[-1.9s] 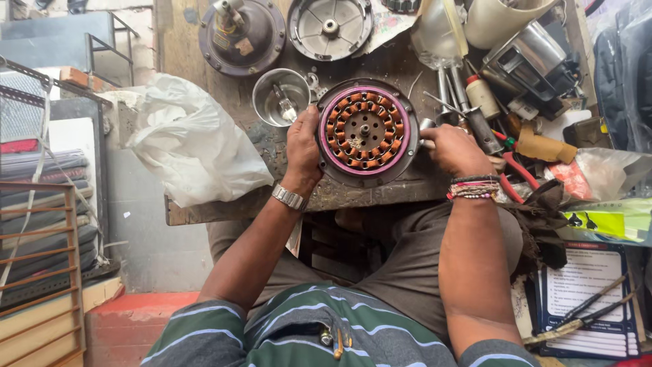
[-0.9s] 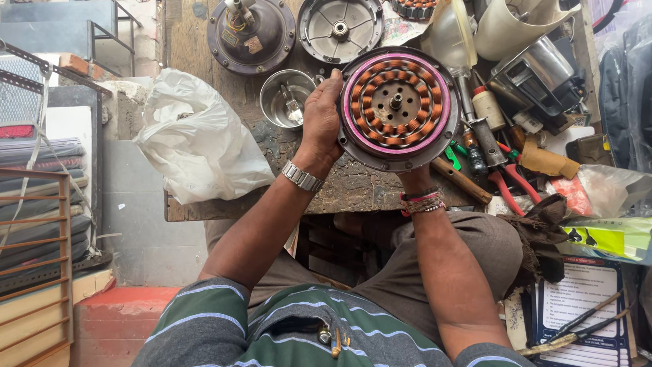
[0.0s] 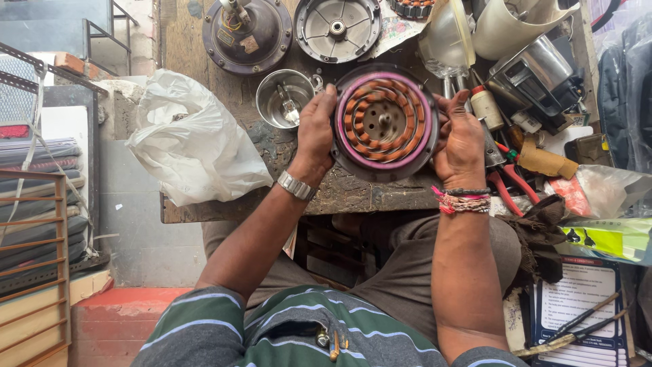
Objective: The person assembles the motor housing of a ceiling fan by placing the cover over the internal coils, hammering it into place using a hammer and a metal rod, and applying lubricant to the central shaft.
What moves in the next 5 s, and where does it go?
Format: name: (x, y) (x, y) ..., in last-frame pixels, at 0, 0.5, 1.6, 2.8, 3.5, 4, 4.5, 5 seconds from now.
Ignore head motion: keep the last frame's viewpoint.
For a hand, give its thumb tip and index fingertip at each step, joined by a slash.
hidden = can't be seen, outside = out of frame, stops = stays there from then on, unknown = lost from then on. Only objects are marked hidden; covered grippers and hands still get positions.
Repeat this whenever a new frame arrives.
fan motor half with copper coils and pink ring: (384, 121) (368, 137) (384, 132) stops
maroon fan cover with ribbed silver inside: (337, 28) (337, 28) (337, 28) (337, 28) (346, 17) outside (457, 102) (435, 112)
steel cup with small parts: (284, 99) (284, 99) (299, 89) (256, 87) (271, 85) stops
small oil bottle with red cap: (486, 107) (486, 107) (486, 102) (502, 104) stops
left hand: (328, 87)/(342, 100) (335, 121)/(345, 123) (324, 84)/(311, 58) (327, 70)/(311, 30) (349, 61)/(344, 57) (365, 16)/(360, 8) (430, 165)/(434, 138) (412, 143)/(432, 109)
right hand: (465, 93)/(432, 99) (410, 101)/(403, 110) (486, 99)/(494, 90) (448, 114)/(456, 104) (427, 122)/(434, 108) (429, 116)/(436, 104) (473, 110)/(436, 92) (487, 114)/(456, 88)

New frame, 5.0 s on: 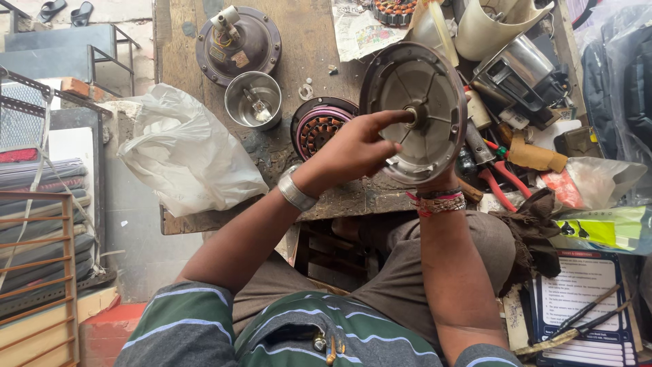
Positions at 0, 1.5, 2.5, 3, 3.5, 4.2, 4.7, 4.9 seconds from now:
fan motor half with copper coils and pink ring: (322, 128) (336, 141) (354, 77) stops
maroon fan cover with ribbed silver inside: (414, 114) (512, 99) (385, 115) (355, 158) stops
small oil bottle with red cap: (477, 108) (477, 108) (477, 108) (477, 108) (474, 105) (468, 120) (375, 156) (376, 155)
left hand: (390, 144)/(407, 111) (339, 99)/(342, 100) (323, 114)/(340, 110) (317, 149)/(316, 141) (341, 171)/(317, 137) (360, 184)/(344, 151) (356, 183)/(349, 158) (357, 184)/(349, 157)
right hand: (463, 113)/(433, 90) (491, 103)/(458, 84) (464, 91)/(443, 84) (479, 115)/(499, 103) (475, 120)/(492, 101) (489, 113)/(495, 96) (377, 161)/(380, 140) (377, 162)/(381, 140)

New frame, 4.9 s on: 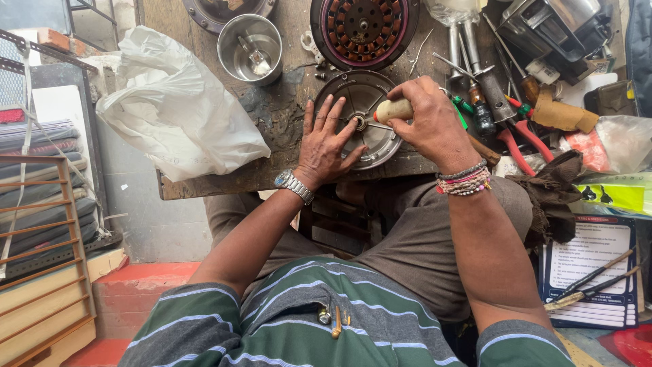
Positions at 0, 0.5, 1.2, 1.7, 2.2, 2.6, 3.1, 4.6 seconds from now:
small oil bottle with red cap: (394, 110) (389, 111) (388, 113) (387, 112) (388, 113) (386, 113) (388, 115) (538, 60)
right hand: (388, 123)/(394, 97) (384, 123)/(389, 99) (383, 125)/(387, 100) (382, 124)/(387, 99) (383, 125)/(386, 102) (382, 124)/(385, 102) (382, 124)/(385, 103) (526, 78)/(560, 44)

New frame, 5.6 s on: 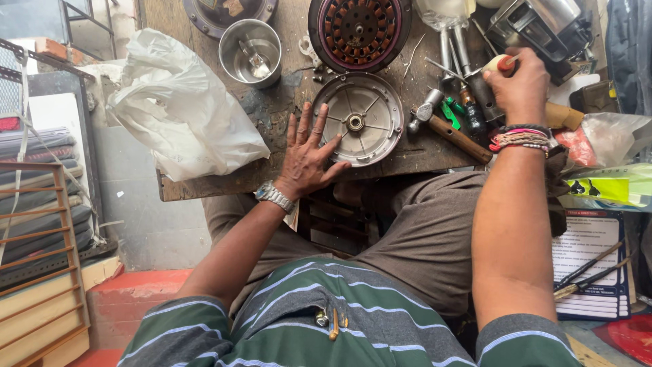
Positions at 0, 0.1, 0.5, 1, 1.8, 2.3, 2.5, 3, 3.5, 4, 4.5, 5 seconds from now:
maroon fan cover with ribbed silver inside: (356, 119) (356, 119) (356, 119) (356, 119) (356, 119) (356, 119) (356, 119) (356, 119) (356, 119) (351, 121) (401, 77) (511, 54)
dark brown rag: (556, 189) (556, 189) (556, 189) (494, 173) (377, 142) (389, 134) (417, 130) (368, 137) (498, 126) (550, 139) stops
left hand: (349, 163)/(340, 136) (346, 167)/(338, 137) (281, 110)/(316, 112) (346, 141)/(328, 108) (351, 128)/(388, 132) (338, 131)/(399, 149) (324, 124)/(385, 138) (326, 122)/(377, 136) (312, 104)/(352, 117) (318, 134)/(311, 125) (338, 72)/(344, 50) outside
right hand: (486, 75)/(509, 52) (490, 76)/(511, 62) (486, 66)/(492, 61) (494, 162)/(518, 136) (398, 162)/(394, 129) (404, 123)/(392, 123) (434, 108)/(412, 110) (376, 140)/(371, 125) (501, 128)/(512, 107) (420, 82)/(425, 73) (446, 73)/(420, 60) (511, 75)/(477, 51)

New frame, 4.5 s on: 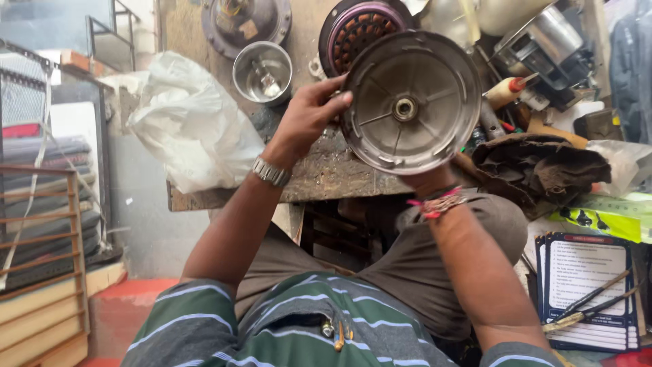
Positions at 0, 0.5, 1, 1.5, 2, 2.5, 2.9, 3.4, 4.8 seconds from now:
fan motor half with copper coils and pink ring: (362, 37) (371, 52) (386, 50) (379, 45) (381, 62) (365, 88) (379, 105) (383, 116) (375, 127)
maroon fan cover with ribbed silver inside: (410, 103) (514, 86) (521, 89) (530, 91) (533, 82) (431, 104) (417, 113) (411, 115) (403, 125)
left hand: (351, 96)/(356, 76) outside/(336, 10) (350, 36)/(364, 61) (359, 47)/(395, 50) (354, 48)/(385, 41) (341, 74)/(374, 68) (353, 88)/(378, 82) (356, 95)/(378, 81) (355, 106)/(372, 86)
right hand: (453, 101)/(428, 88) (514, 106)/(482, 82) (519, 102)/(493, 77) (527, 103)/(502, 75) (552, 97)/(511, 64) (481, 88)/(446, 69) (459, 80)/(406, 77) (439, 91)/(394, 90) (430, 106)/(405, 75)

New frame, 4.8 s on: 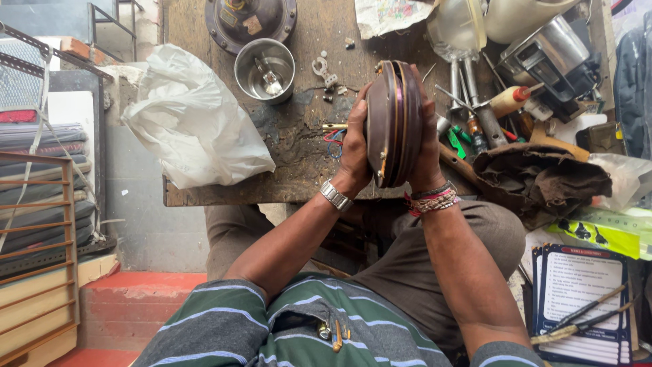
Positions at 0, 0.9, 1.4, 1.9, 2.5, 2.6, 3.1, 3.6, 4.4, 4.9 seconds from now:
maroon fan cover with ribbed silver inside: (407, 123) (365, 133) (350, 146) (349, 141) (358, 141) (360, 132) (373, 143) stops
ball-peen hammer with wooden handle: hidden hidden (446, 143) (480, 102) (456, 121) (483, 107) (446, 168) (416, 167) (498, 198) (411, 175)
left hand: (359, 102)/(376, 82) (357, 116)/(390, 119) (346, 125)/(382, 127) (352, 126)/(386, 125) (362, 125)/(393, 121) (363, 125)/(394, 120) (375, 130)/(404, 123) (364, 132)/(396, 125) (368, 126)/(405, 124) (367, 127)/(401, 129)
right hand: (436, 105)/(411, 71) (420, 106)/(444, 76) (451, 153)/(462, 143) (450, 114)/(455, 110) (436, 127)/(445, 126) (462, 131)/(470, 125) (426, 197)/(450, 156) (414, 199)/(428, 166) (462, 230)/(474, 206) (414, 210)/(430, 174)

